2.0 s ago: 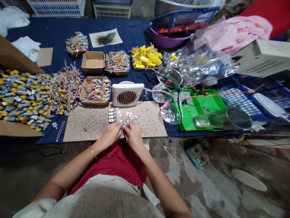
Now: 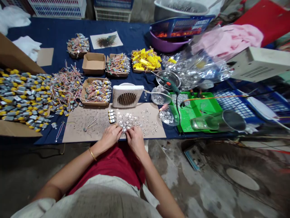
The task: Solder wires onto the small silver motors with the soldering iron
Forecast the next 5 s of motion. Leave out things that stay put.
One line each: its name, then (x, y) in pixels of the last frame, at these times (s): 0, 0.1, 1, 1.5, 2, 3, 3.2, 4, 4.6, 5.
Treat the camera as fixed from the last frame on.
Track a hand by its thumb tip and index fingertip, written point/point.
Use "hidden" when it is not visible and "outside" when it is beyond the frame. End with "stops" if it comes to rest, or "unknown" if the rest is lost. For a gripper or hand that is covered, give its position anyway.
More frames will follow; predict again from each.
pile of small silver metal pieces: (127, 121) (128, 121) (123, 125) (123, 126) (130, 124) (130, 124) (130, 125) (130, 125) (128, 122) (127, 121)
left hand: (121, 131)/(121, 131) (122, 132)/(122, 131) (119, 125)/(119, 125) (120, 120)/(119, 122) (124, 120)/(123, 122) (124, 119)/(122, 121) (125, 120)/(122, 120) (123, 120)/(121, 120) (121, 126)/(122, 125) (119, 126)/(121, 126)
right hand: (127, 131)/(125, 132) (128, 131)/(126, 133) (125, 119)/(124, 122) (128, 118)/(126, 121) (137, 126)/(134, 125) (137, 129)/(134, 129) (137, 129)/(134, 129) (137, 131)/(134, 131) (129, 130)/(127, 130) (125, 129)/(123, 130)

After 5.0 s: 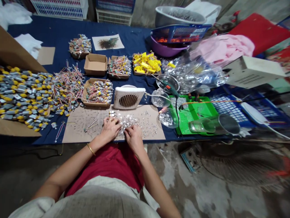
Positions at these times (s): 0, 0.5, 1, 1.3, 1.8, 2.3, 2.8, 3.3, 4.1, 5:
left hand: (120, 127)/(121, 127) (124, 137)/(124, 136) (121, 135)/(121, 136) (118, 137)/(120, 137) (120, 137)/(122, 136) (129, 137)/(129, 137) (130, 138)/(130, 140) (121, 135)/(122, 135) (124, 138)/(125, 137) (126, 133)/(126, 134)
right hand: (126, 130)/(124, 131) (129, 135)/(128, 138) (131, 137)/(129, 136) (127, 135)/(125, 136) (139, 133)/(137, 134) (139, 137)/(137, 139) (137, 141)/(135, 138) (129, 138)/(127, 138) (129, 135)/(127, 134) (132, 136)/(130, 136)

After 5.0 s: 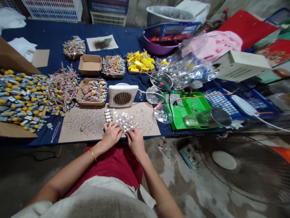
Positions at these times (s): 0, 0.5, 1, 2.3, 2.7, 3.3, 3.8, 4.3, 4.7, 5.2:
left hand: (122, 130)/(122, 131) (118, 130)/(119, 130) (122, 131)/(124, 129) (119, 131)/(120, 133) (120, 136)/(121, 140) (116, 133)/(117, 134) (121, 130)/(122, 130) stops
right hand: (128, 133)/(125, 133) (123, 131)/(122, 132) (127, 131)/(126, 133) (127, 130)/(125, 130) (124, 139)/(122, 139) (140, 133)/(137, 133) (125, 130)/(123, 131) (125, 130)/(124, 131) (123, 130)/(122, 131) (128, 130)/(126, 130)

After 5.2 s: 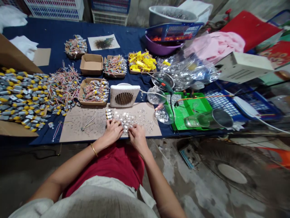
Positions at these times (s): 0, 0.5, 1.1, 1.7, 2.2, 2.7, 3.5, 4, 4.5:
right hand: (130, 130)/(127, 130) (128, 131)/(127, 132) (129, 130)/(127, 131) (130, 134)/(128, 135) (131, 130)/(129, 130) (135, 127)/(132, 128) (142, 124)/(140, 125) (128, 128)/(127, 128) (131, 126)/(128, 127)

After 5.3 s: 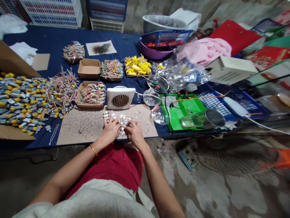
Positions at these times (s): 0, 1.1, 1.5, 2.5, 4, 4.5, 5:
left hand: (121, 128)/(121, 128) (123, 127)/(123, 127) (118, 130)/(118, 130) (116, 134)/(116, 135) (118, 136)/(119, 137) (118, 138)/(119, 137) (126, 143)/(128, 145)
right hand: (126, 129)/(123, 130) (131, 128)/(130, 129) (137, 121)/(135, 123) (135, 128)/(134, 128) (132, 131)/(130, 133) (131, 134)/(129, 135) (129, 143)/(129, 144)

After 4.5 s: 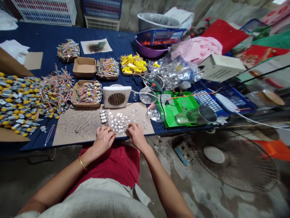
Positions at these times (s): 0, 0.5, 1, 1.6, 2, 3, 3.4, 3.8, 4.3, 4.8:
pile of small silver metal pieces: (119, 123) (120, 124) (120, 124) (120, 124) (118, 123) (125, 123) (126, 124) (120, 122) (115, 122) (121, 121)
left hand: (115, 136)/(117, 136) (124, 140)/(125, 143) (122, 142)/(123, 145) (122, 139)/(124, 139) (116, 138)/(118, 138) (122, 130)/(121, 131) (122, 129)/(122, 130) (120, 135)/(120, 137) (113, 134)/(114, 133) (120, 130)/(120, 130)
right hand: (128, 132)/(126, 133) (126, 140)/(126, 142) (126, 143)/(124, 141) (127, 138)/(124, 138) (127, 132)/(126, 132) (131, 134)/(129, 134) (129, 134)/(127, 133) (123, 137)/(122, 137) (121, 129)/(121, 131) (126, 130)/(125, 130)

